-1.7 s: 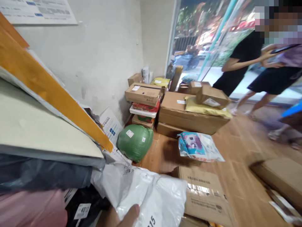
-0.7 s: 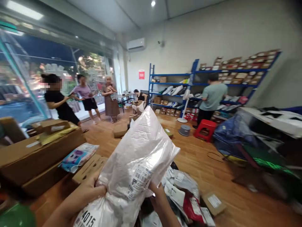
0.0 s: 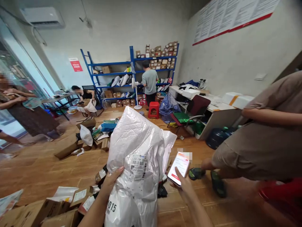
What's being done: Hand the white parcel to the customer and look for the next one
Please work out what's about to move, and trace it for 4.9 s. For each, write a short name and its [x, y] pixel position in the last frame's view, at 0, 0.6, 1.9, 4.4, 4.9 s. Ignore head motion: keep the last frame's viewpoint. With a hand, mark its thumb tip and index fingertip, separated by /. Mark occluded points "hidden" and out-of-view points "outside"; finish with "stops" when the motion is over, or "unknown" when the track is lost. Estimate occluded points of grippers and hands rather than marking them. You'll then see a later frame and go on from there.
white plastic parcel: [134, 167] [133, 176] [128, 174] hidden hidden
smartphone: [179, 168] [182, 202] [164, 208] stops
right hand: [172, 166]/[176, 161] [187, 215]/[185, 186] outside/[176, 191] outside/[176, 190] outside/[177, 189]

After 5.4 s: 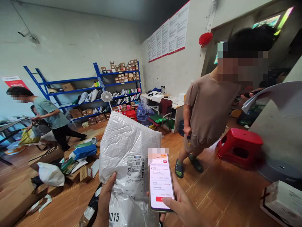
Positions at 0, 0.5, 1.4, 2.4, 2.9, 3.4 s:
white plastic parcel: [127, 168] [127, 169] [132, 171] [189, 145] [200, 129] [210, 106]
smartphone: [161, 182] [161, 184] [164, 185] [207, 158] [224, 147] [223, 152]
left hand: [118, 176]/[114, 175] [117, 173]/[115, 175] [123, 171]/[121, 169] [182, 142]/[186, 143] [200, 131]/[196, 130] [215, 136]/[216, 141]
right hand: [162, 198]/[166, 166] [162, 198]/[166, 168] [165, 203]/[170, 169] [212, 169]/[205, 153] [236, 147]/[222, 141] [233, 146]/[222, 146]

